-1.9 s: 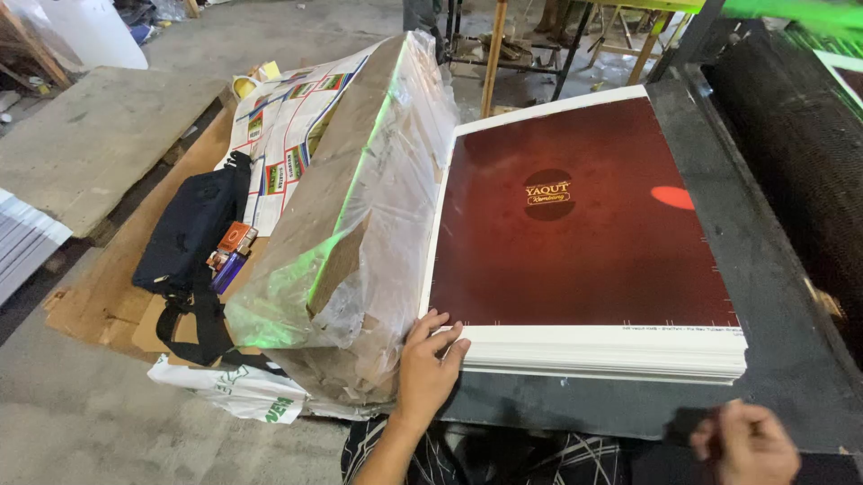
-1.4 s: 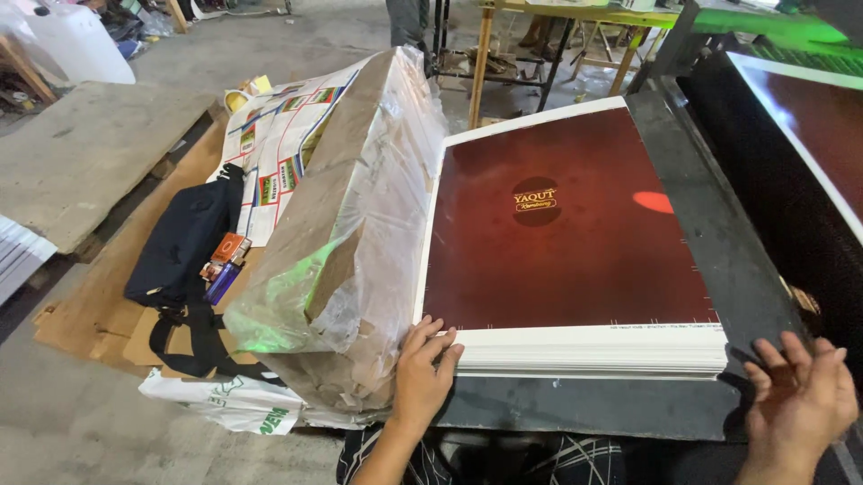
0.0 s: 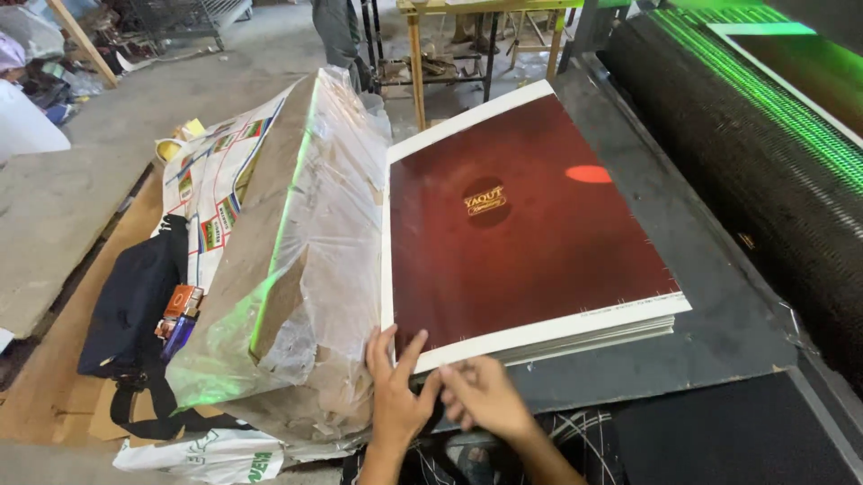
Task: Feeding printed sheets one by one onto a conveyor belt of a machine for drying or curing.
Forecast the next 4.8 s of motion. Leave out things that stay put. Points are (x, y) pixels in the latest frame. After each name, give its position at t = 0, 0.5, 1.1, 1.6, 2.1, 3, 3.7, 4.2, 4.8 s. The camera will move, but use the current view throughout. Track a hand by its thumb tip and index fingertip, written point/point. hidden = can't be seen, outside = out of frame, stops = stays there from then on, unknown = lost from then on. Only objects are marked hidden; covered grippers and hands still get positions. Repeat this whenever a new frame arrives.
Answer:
dark red printed sheet: (519, 232) (491, 216) (491, 216) (491, 216) (491, 216) hidden hidden hidden hidden
dark red printed sheet: (809, 74) (809, 74) (788, 112) (713, 124) (534, 220) (495, 219) (495, 219) hidden hidden
dark red printed sheet: hidden hidden hidden hidden (704, 92) (704, 92) (727, 128) (522, 223) (489, 219)
left hand: (441, 370)/(422, 334) (416, 351)/(411, 344) (416, 352)/(410, 343) (418, 352)/(412, 342) (417, 368)/(390, 334) (416, 352)/(411, 341) (418, 349)/(413, 336) (420, 368)/(404, 339) (420, 354)/(411, 341)
right hand: (444, 371)/(441, 378) (679, 348)/(673, 356) (735, 252)/(728, 252) (711, 224)/(703, 213) (450, 361)/(458, 360) (723, 337)/(713, 335) (711, 231)/(734, 215) (455, 357)/(471, 345) (555, 399)/(555, 393)

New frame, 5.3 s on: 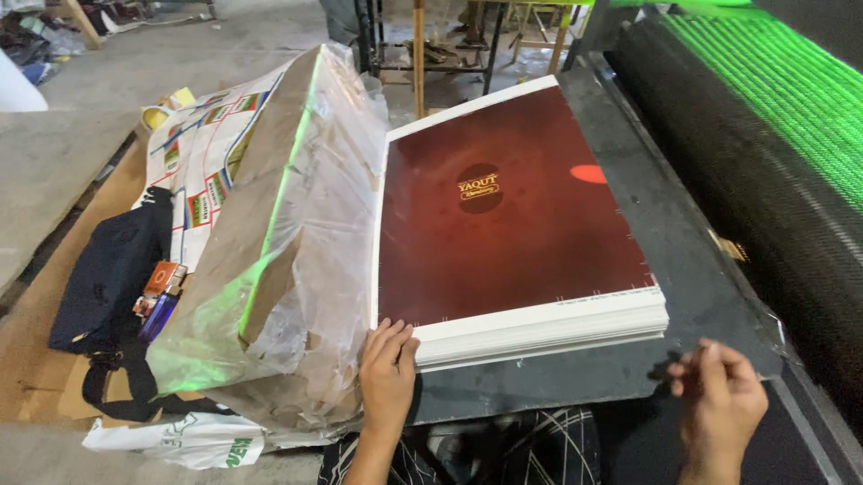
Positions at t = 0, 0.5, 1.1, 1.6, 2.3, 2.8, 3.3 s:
dark red printed sheet: hidden hidden hidden hidden hidden (793, 104) (761, 133)
right hand: (710, 349)/(700, 352) (770, 307)/(740, 297) (722, 304)/(703, 296) (729, 302)/(724, 285) (702, 297)/(708, 283) (773, 254)/(746, 233) (789, 237)/(769, 227)

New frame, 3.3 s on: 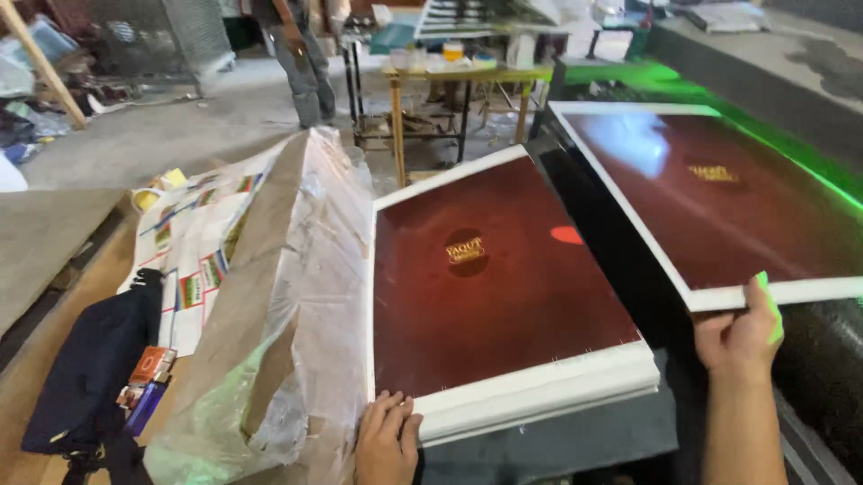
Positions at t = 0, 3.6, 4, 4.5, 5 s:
dark red printed sheet: (721, 195) (506, 246) stops
dark red printed sheet: hidden (676, 124) (676, 124) (676, 124) (608, 243)
left hand: (417, 415)/(410, 403) (429, 416)/(422, 402) (407, 402)/(398, 388) (431, 434)/(422, 419) (436, 424)/(421, 406)
right hand: (766, 286)/(746, 277) (622, 361)/(625, 373) (745, 311)/(722, 297) (667, 310)/(661, 299) (553, 354)/(580, 356)

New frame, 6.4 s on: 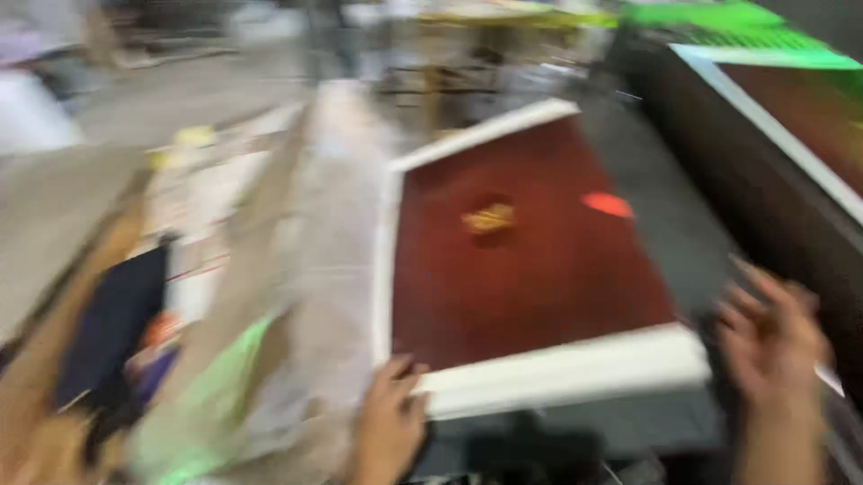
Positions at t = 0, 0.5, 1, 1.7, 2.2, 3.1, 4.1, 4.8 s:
dark red printed sheet: (802, 115) (802, 115) (672, 206) (530, 272) (518, 258) (518, 258) hidden hidden
dark red printed sheet: hidden hidden hidden hidden (776, 100) (812, 189) (526, 264) (520, 256)
left hand: (424, 396)/(421, 370) (425, 401)/(420, 375) (428, 412)/(426, 386) (442, 431)/(429, 384) (424, 395)/(415, 376) (418, 397)/(414, 378) (441, 416)/(428, 371) (433, 400)/(421, 379)
right hand: (775, 306)/(760, 295) (806, 315)/(752, 296) (713, 358)/(708, 356) (463, 441)/(469, 455) (699, 431)/(690, 442) (839, 306)/(820, 293) (480, 435)/(501, 453) (758, 359)/(744, 353)

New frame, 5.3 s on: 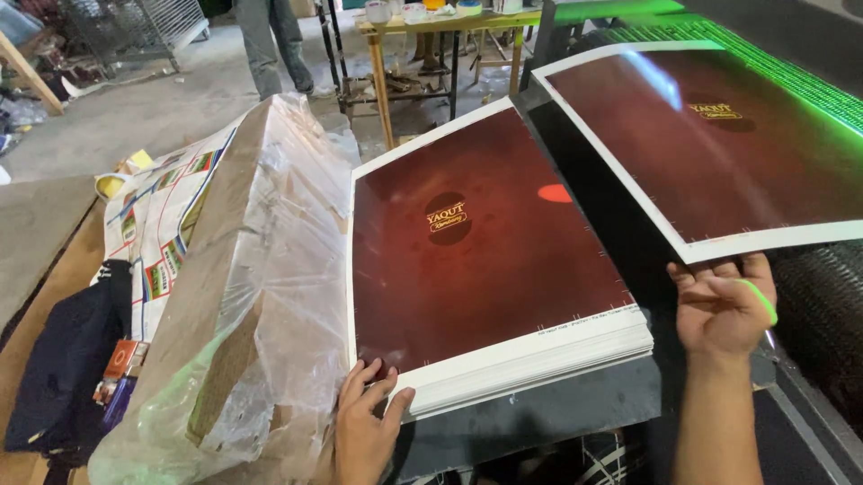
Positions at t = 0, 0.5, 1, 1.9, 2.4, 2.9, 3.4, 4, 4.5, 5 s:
dark red printed sheet: (721, 141) (591, 191) (483, 264) (376, 283) (376, 283) (376, 283) (376, 283) hidden hidden hidden
dark red printed sheet: hidden hidden hidden hidden (612, 81) (612, 81) (628, 182) (480, 246) (473, 243) (473, 243)
left hand: (408, 393)/(394, 374) (410, 395)/(396, 377) (424, 413)/(401, 374) (397, 397)/(383, 372) (397, 399)/(389, 381) (403, 400)/(393, 382) (404, 392)/(397, 376) (414, 396)/(396, 375) (402, 389)/(394, 373) (403, 388)/(394, 371)
right hand: (717, 274)/(729, 235) (608, 302)/(618, 296) (469, 417)/(480, 434) (622, 382)/(636, 378) unknown

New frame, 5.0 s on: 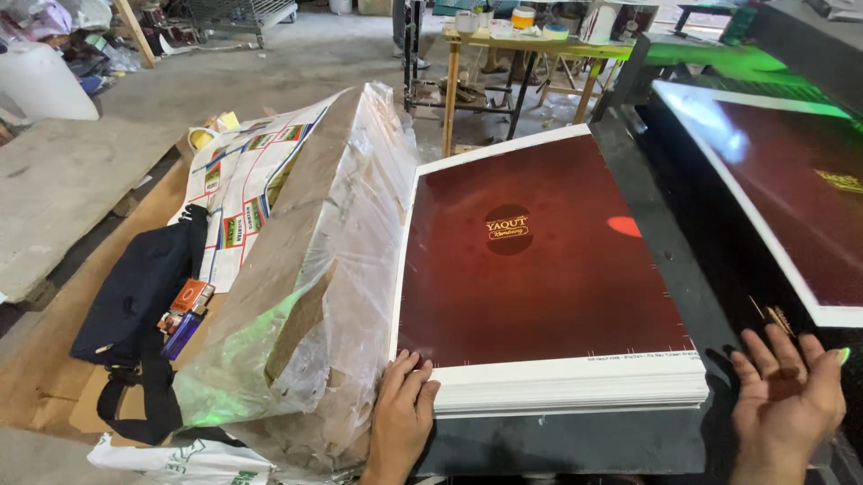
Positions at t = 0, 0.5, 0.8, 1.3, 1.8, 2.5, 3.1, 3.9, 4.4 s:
dark red printed sheet: (796, 189) (759, 203) (664, 248) (534, 257) (532, 260) (532, 260) (532, 260) hidden hidden
dark red printed sheet: hidden hidden (844, 146) (844, 146) (844, 146) (777, 200) (606, 271) (530, 256) (530, 256)
left hand: (434, 381)/(428, 364) (434, 383)/(427, 365) (429, 383)/(424, 364) (445, 395)/(439, 370) (436, 385)/(431, 366) (435, 386)/(429, 368) (438, 396)/(423, 355) (437, 383)/(429, 365) (430, 385)/(424, 370)
right hand: (838, 361)/(802, 335) (778, 324)/(790, 310) (568, 381)/(612, 353) (484, 460)/(495, 465) (731, 420)/(728, 424) (816, 325)/(795, 310) (496, 401)/(515, 385) (608, 455)/(606, 454) (698, 385)/(683, 386)

